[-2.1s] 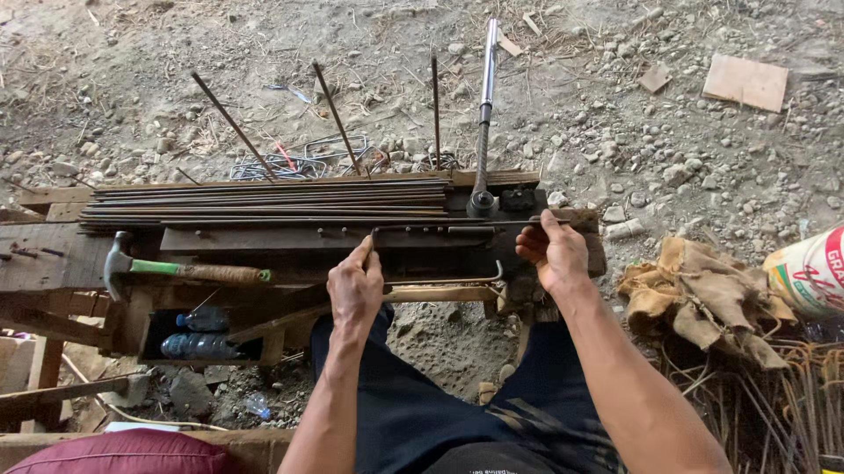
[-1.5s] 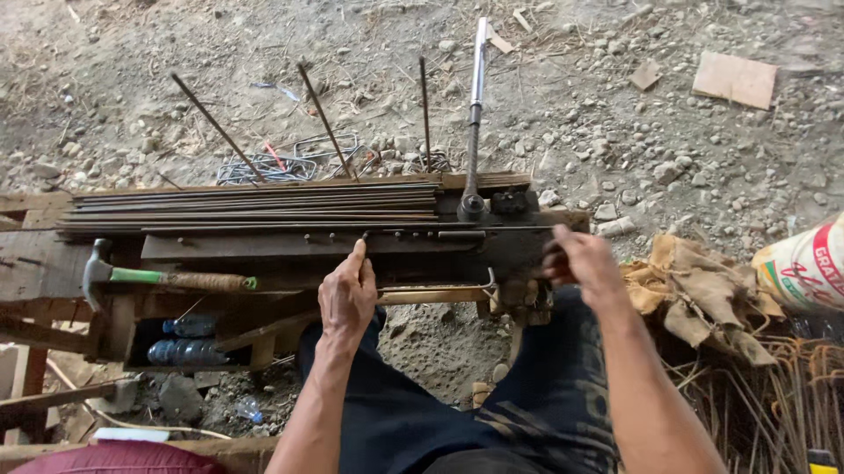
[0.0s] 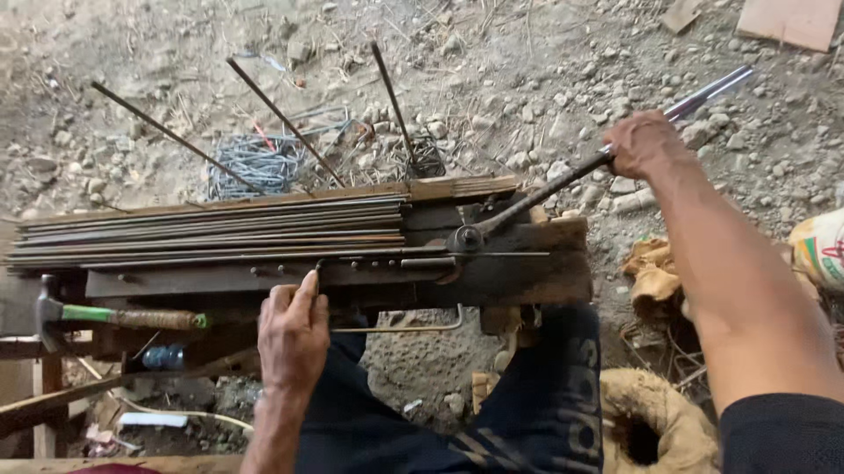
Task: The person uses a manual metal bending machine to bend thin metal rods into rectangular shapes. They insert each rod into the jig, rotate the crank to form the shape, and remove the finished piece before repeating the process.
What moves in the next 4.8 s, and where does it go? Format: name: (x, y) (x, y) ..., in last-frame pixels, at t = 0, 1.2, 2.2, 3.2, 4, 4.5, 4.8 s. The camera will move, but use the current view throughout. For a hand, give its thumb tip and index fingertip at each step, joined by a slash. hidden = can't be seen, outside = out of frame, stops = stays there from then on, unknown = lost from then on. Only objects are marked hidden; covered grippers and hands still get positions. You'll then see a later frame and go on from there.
long metal bending lever with chrome handle: (607, 154) (681, 321) (685, 338) (684, 316) (685, 291) (679, 284) (675, 285)
thin metal rod: (323, 258) (375, 329) (379, 332) (376, 328) (376, 326) (391, 325) (389, 310)
left hand: (323, 301)/(313, 273) (452, 333)/(443, 332) (458, 334)/(454, 322) (451, 338)/(447, 334) (457, 334)/(445, 331) (349, 331)/(349, 278) (318, 307)/(347, 279)
right hand: (627, 162)/(608, 132) (648, 319)/(657, 323) (659, 336)/(661, 345) (644, 315)/(660, 307) (668, 296)/(655, 277) (658, 288)/(654, 263) (659, 287)/(655, 273)

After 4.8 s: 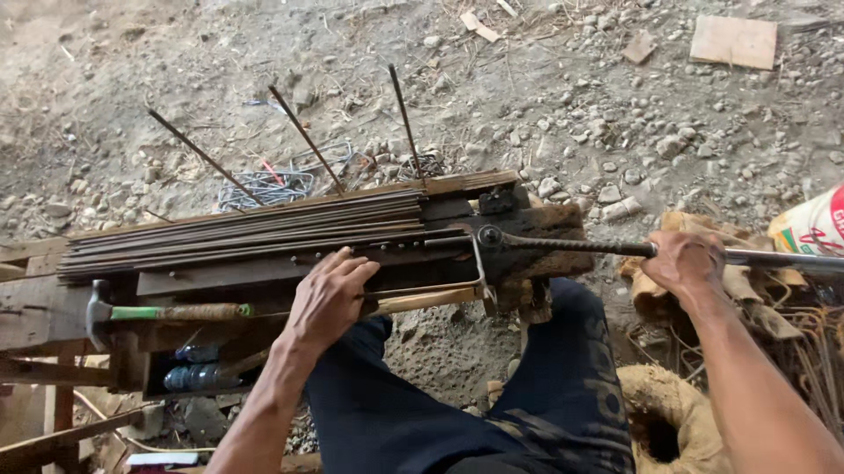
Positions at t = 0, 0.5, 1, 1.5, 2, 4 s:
long metal bending lever with chrome handle: (666, 252) (663, 244) (665, 250) (664, 243) (639, 198) (603, 160)
thin metal rod: (415, 290) (402, 231) (445, 302) stops
left hand: (352, 291)/(377, 264) (381, 282)/(396, 277) (488, 374)/(476, 328) (494, 376)/(470, 315) (492, 373)/(479, 320) (487, 374)/(477, 317)
right hand: (653, 256)/(648, 247) (652, 252)/(673, 268) (645, 253)/(654, 254) (636, 245)/(653, 254) (648, 161)/(647, 172) (601, 169)/(591, 155)

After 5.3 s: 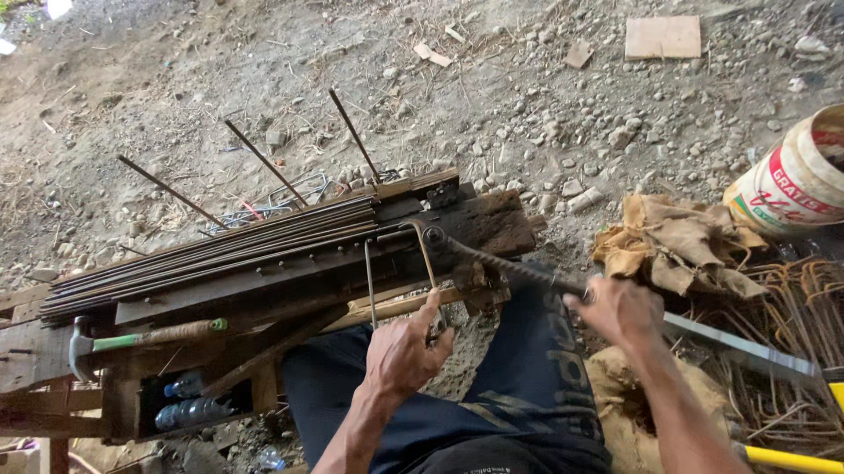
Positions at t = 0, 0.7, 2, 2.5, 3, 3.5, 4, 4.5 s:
long metal bending lever with chrome handle: (613, 303) (608, 244) (399, 124) stops
thin metal rod: (402, 282) (385, 226) (385, 316) (386, 317) (396, 324) (371, 289) (244, 160) (251, 200)
left hand: (448, 335)/(437, 296) (409, 200)/(408, 215) (290, 331)/(312, 322) (288, 338)/(302, 332) (289, 338)/(303, 318) (290, 327)/(293, 300) (336, 368)/(335, 354) (347, 373)/(348, 358)
right hand: (569, 297)/(593, 307) (584, 243)/(592, 248) (427, 258)/(430, 273) (428, 250)/(428, 269) (425, 278)/(430, 284) (407, 252)/(415, 266) (283, 170)/(284, 173) (237, 216)/(258, 208)

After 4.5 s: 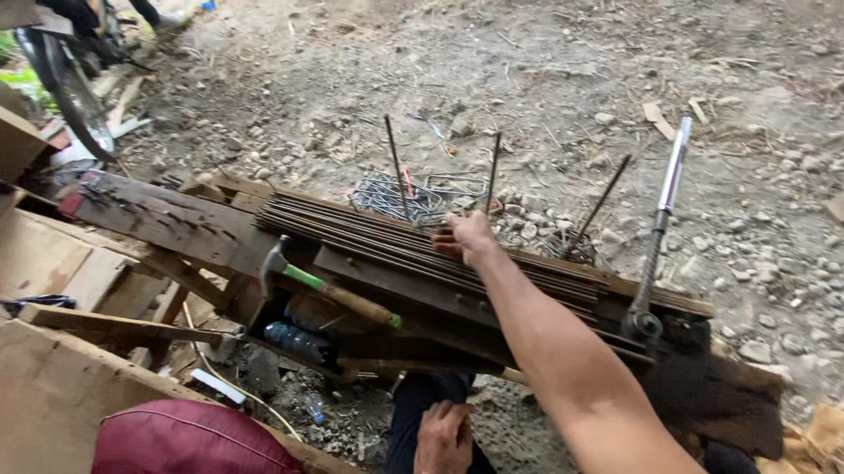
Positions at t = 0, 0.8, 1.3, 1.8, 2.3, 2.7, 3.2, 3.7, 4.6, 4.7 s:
thin metal rod: hidden hidden hidden (416, 242) (424, 258) (547, 329) (752, 386) (737, 375) (682, 372) (680, 371)
left hand: (463, 424)/(472, 411) (462, 399)/(473, 389) (469, 275)/(465, 262) (462, 345)/(468, 325) (443, 359)/(446, 338) (502, 357)/(498, 324) (572, 433)/(578, 408) (552, 438)/(558, 417) (441, 400)/(447, 382) (472, 411)/(480, 393)
right hand: (448, 216)/(463, 215) (478, 258)/(480, 249) (518, 273)/(520, 262) (504, 283)/(513, 282) (581, 319)/(575, 318) (679, 450)/(668, 458) outside outside (656, 437)/(637, 428) (652, 436)/(637, 430)

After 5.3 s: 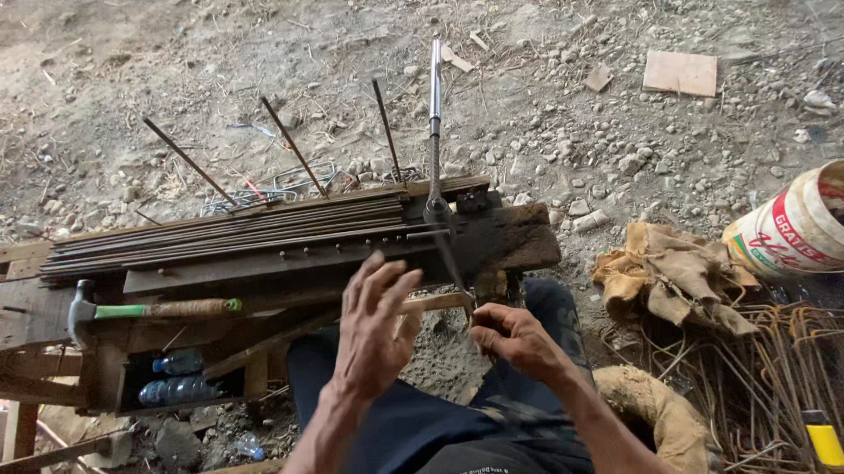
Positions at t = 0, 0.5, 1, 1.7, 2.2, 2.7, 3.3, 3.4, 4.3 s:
thin metal rod: (442, 244) (287, 283) (262, 254) (267, 250) (284, 247) (254, 260) (273, 251) stops
left hand: (421, 310)/(419, 278) (347, 277)/(352, 277) (347, 246)/(347, 232) (353, 246)/(350, 233) (352, 244)/(349, 228) (236, 267)/(220, 249) (264, 256)/(255, 240) (268, 256)/(260, 240) (299, 253)/(292, 240)
right hand: (470, 331)/(468, 333) (483, 259)/(479, 259) (454, 235)/(455, 228) (457, 228)/(456, 223) (466, 225)/(467, 219) (468, 223)/(471, 219) (478, 220)/(480, 218) (481, 220)/(483, 219) (463, 223)/(464, 220)

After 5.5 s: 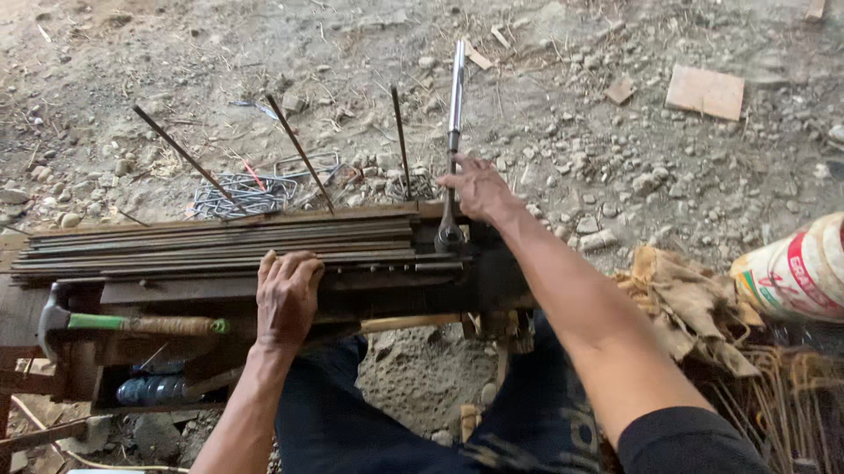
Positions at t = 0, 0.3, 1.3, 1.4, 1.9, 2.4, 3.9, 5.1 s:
long metal bending lever with chrome handle: (454, 141) (455, 138) (571, 184) (576, 186) (579, 188) (597, 199) (635, 404) (570, 465)
thin metal rod: (270, 271) (269, 263) (281, 263) (283, 260) (288, 262) (282, 261) (289, 260) (302, 254)
right hand: (471, 190)/(440, 184) (466, 184)/(443, 187) (585, 184)/(583, 182) (588, 188)/(589, 185) (583, 196)/(581, 188) (597, 203)/(596, 199) (600, 385)/(625, 410) (537, 451)/(557, 423)

